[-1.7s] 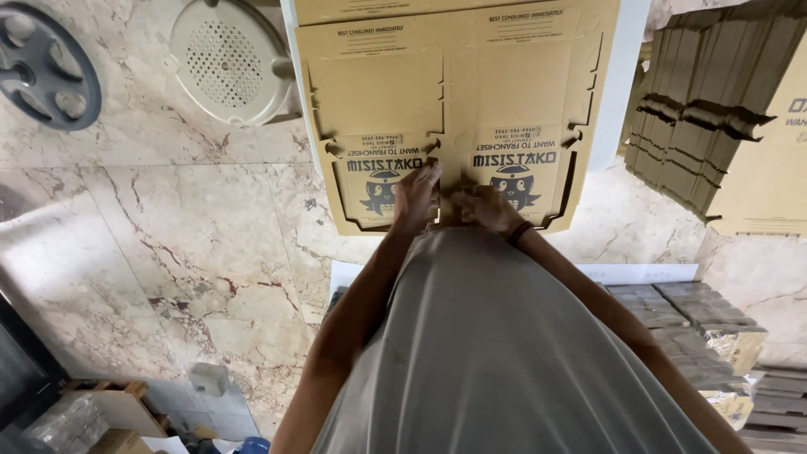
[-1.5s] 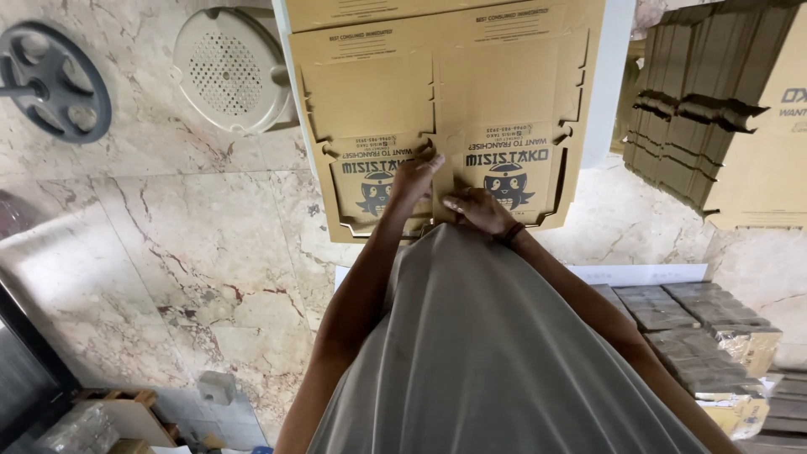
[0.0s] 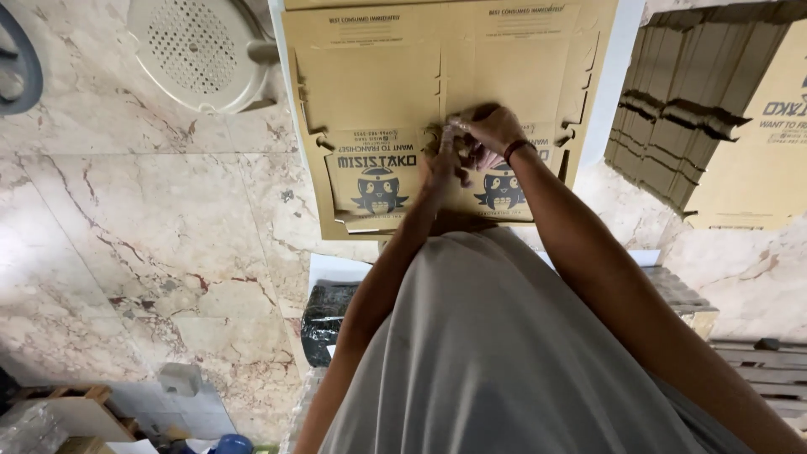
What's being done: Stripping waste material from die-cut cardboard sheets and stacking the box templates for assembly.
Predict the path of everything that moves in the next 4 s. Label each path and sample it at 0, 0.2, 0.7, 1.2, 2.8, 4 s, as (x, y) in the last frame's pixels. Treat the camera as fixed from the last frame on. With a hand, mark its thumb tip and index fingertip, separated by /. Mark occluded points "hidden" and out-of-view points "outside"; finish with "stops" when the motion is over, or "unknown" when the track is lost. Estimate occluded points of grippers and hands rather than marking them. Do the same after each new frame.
printed die-cut cardboard sheets: (444, 116) (447, 113) (444, 110) (444, 117) (392, 212) (444, 151)
left hand: (456, 124)/(469, 149) (440, 127)/(458, 151) (446, 127)/(449, 140) (458, 120)/(467, 130) (289, 249)/(276, 215) (342, 231)/(330, 228)
right hand: (438, 122)/(468, 126) (443, 125)/(471, 128) (447, 116)/(452, 117) (450, 83)/(447, 80) (424, 227)/(449, 196) (547, 218)/(550, 214)

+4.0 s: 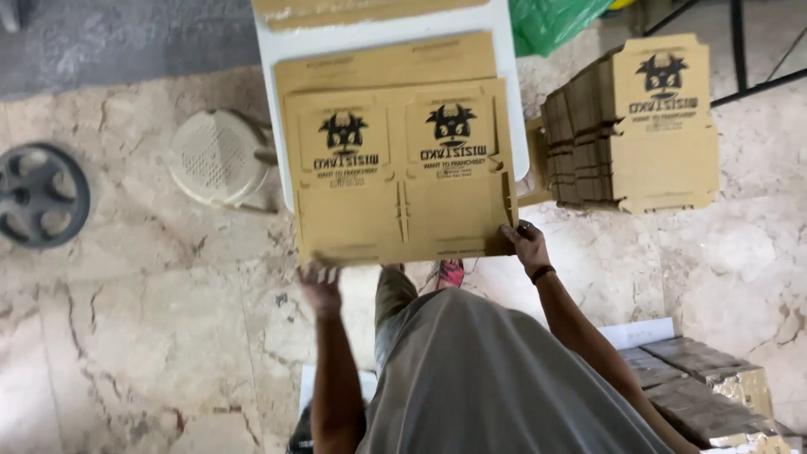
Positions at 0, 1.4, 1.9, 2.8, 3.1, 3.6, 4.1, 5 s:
printed die-cut cardboard sheets: (400, 174) (386, 138) (388, 135) (380, 135) (383, 132) (389, 138) (391, 140) (381, 139)
left hand: (319, 259)/(308, 259) (485, 189)/(457, 132) (499, 176)/(461, 130) (474, 197)/(466, 147) (483, 198)/(468, 145) (467, 205)/(466, 144) (457, 192)/(469, 148) (408, 182)/(454, 189)
right hand: (503, 223)/(506, 222) (487, 201)/(490, 214) (491, 202)/(489, 209) (488, 196)/(489, 200) (498, 183)/(490, 205) (487, 189)/(483, 209) (483, 191)/(486, 210) (430, 205)/(422, 220)

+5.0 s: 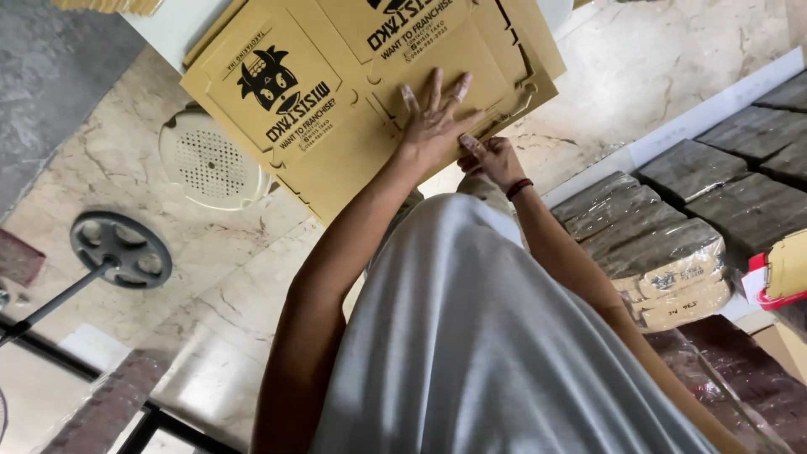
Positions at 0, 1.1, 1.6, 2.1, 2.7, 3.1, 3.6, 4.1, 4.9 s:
printed die-cut cardboard sheets: (368, 88) (378, 91) (375, 97) (369, 93) (367, 98) (374, 85) (389, 75) (387, 65) (372, 85)
left hand: (427, 124)/(486, 103) (416, 121)/(473, 102) (420, 125)/(473, 104) (419, 119)/(472, 97) (404, 106)/(468, 101) (453, 116)/(466, 97) (563, 1)/(501, 16) (480, 21)/(471, 34) (495, 0)/(488, 8)
right hand: (464, 138)/(462, 156) (432, 155)/(425, 170) (432, 150)/(430, 164) (429, 144)/(429, 155) (420, 165)/(431, 181) (519, 102)/(500, 105) (524, 80)/(529, 66) (486, 109)/(480, 88) (502, 146)/(497, 133)

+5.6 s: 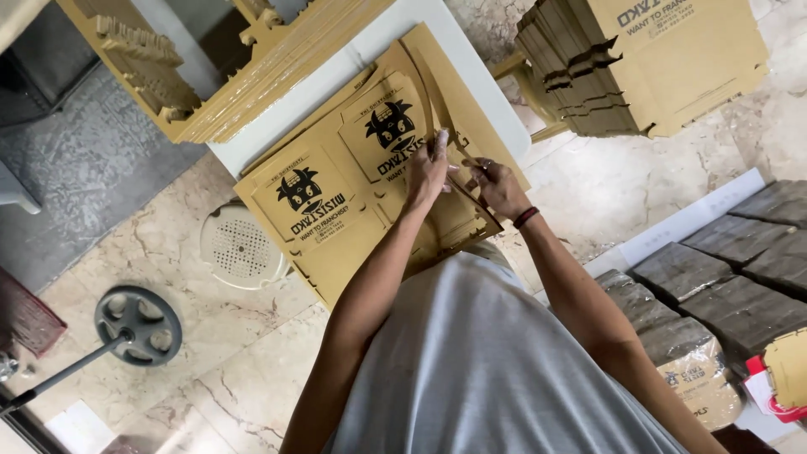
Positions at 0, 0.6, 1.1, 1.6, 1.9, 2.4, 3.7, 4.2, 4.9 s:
printed cardboard box templates: hidden hidden hidden (411, 163) (418, 159) (450, 151) (689, 7) (679, 5) (675, 10)
left hand: (446, 137)/(450, 156) (462, 146)/(445, 166) (430, 161)/(431, 151) (381, 170)/(384, 169) (404, 150)/(403, 155) (403, 140)/(405, 154) (597, 147)/(561, 125) (685, 55)/(646, 81) (429, 261)/(422, 259)
right hand: (471, 172)/(466, 169) (452, 202)/(449, 189) (497, 186)/(483, 188) (494, 214)/(487, 218) (471, 196)/(477, 207) (517, 180)/(520, 193) (741, 62)/(740, 75) (732, 46)/(735, 11) (616, 154)/(619, 141)

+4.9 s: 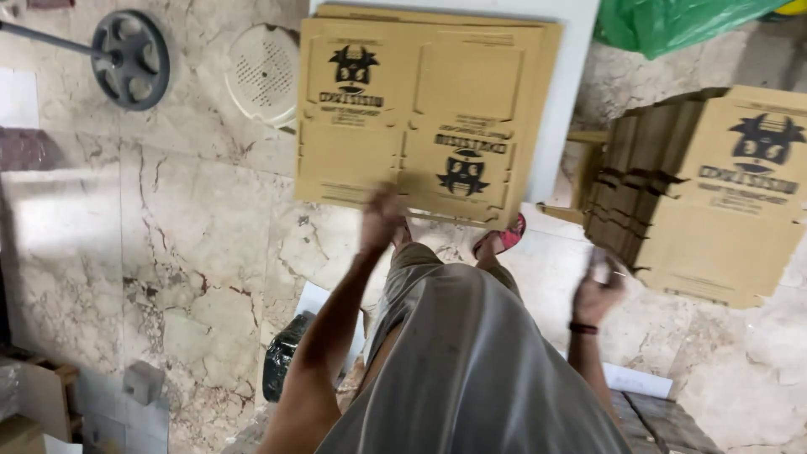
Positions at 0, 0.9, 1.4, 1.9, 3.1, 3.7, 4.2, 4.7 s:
printed die-cut cardboard sheets: (410, 120) (409, 130) (412, 141) (404, 140) (394, 130) stops
left hand: (395, 208)/(392, 202) (308, 192)/(302, 181) (404, 186)/(382, 129) (383, 171)/(398, 137) (389, 174)/(392, 186) (387, 200)/(391, 140) (382, 196)/(394, 143) (373, 196)/(393, 145)
right hand: (595, 259)/(606, 252) (391, 200)/(387, 193) (389, 201)/(389, 198) (382, 199)/(381, 208) (393, 196)/(397, 196) (382, 191)/(372, 207) (383, 194)/(379, 199) (371, 186)/(372, 189)

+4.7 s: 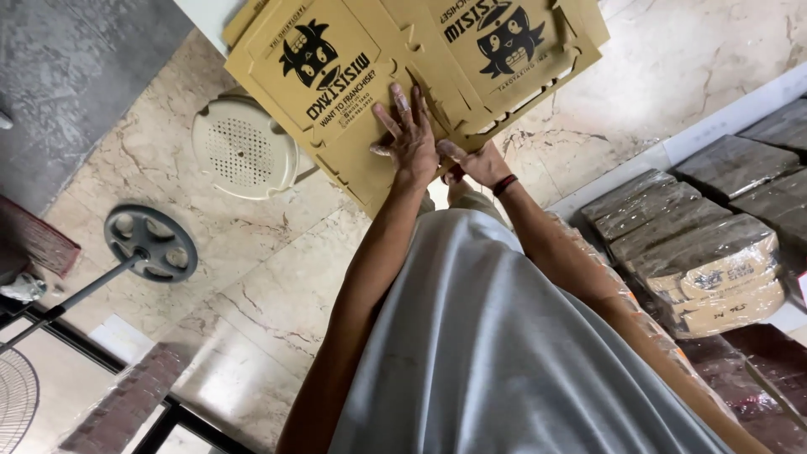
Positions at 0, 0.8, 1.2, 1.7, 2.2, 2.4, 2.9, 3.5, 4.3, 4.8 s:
printed die-cut cardboard sheets: (406, 69) (384, 106) (359, 116) (354, 114) (347, 106) (347, 103) (341, 98) (341, 97) (338, 104) (395, 66)
left hand: (437, 147)/(411, 83) (372, 173)/(415, 160) (360, 168)/(406, 151) (355, 168)/(406, 151) (367, 170)/(408, 154) (376, 156)/(413, 148) (365, 163)/(406, 148) (354, 150)/(406, 146) (357, 153)/(400, 146) (404, 175)/(404, 140)
right hand: (439, 137)/(440, 140) (388, 189)/(395, 210) (370, 209)/(369, 212) (360, 198)/(350, 210) (366, 188)/(354, 203) (368, 185)/(355, 202) (363, 186)/(355, 199) (366, 186)/(368, 204) (343, 199)/(343, 205) (443, 237)/(448, 232)

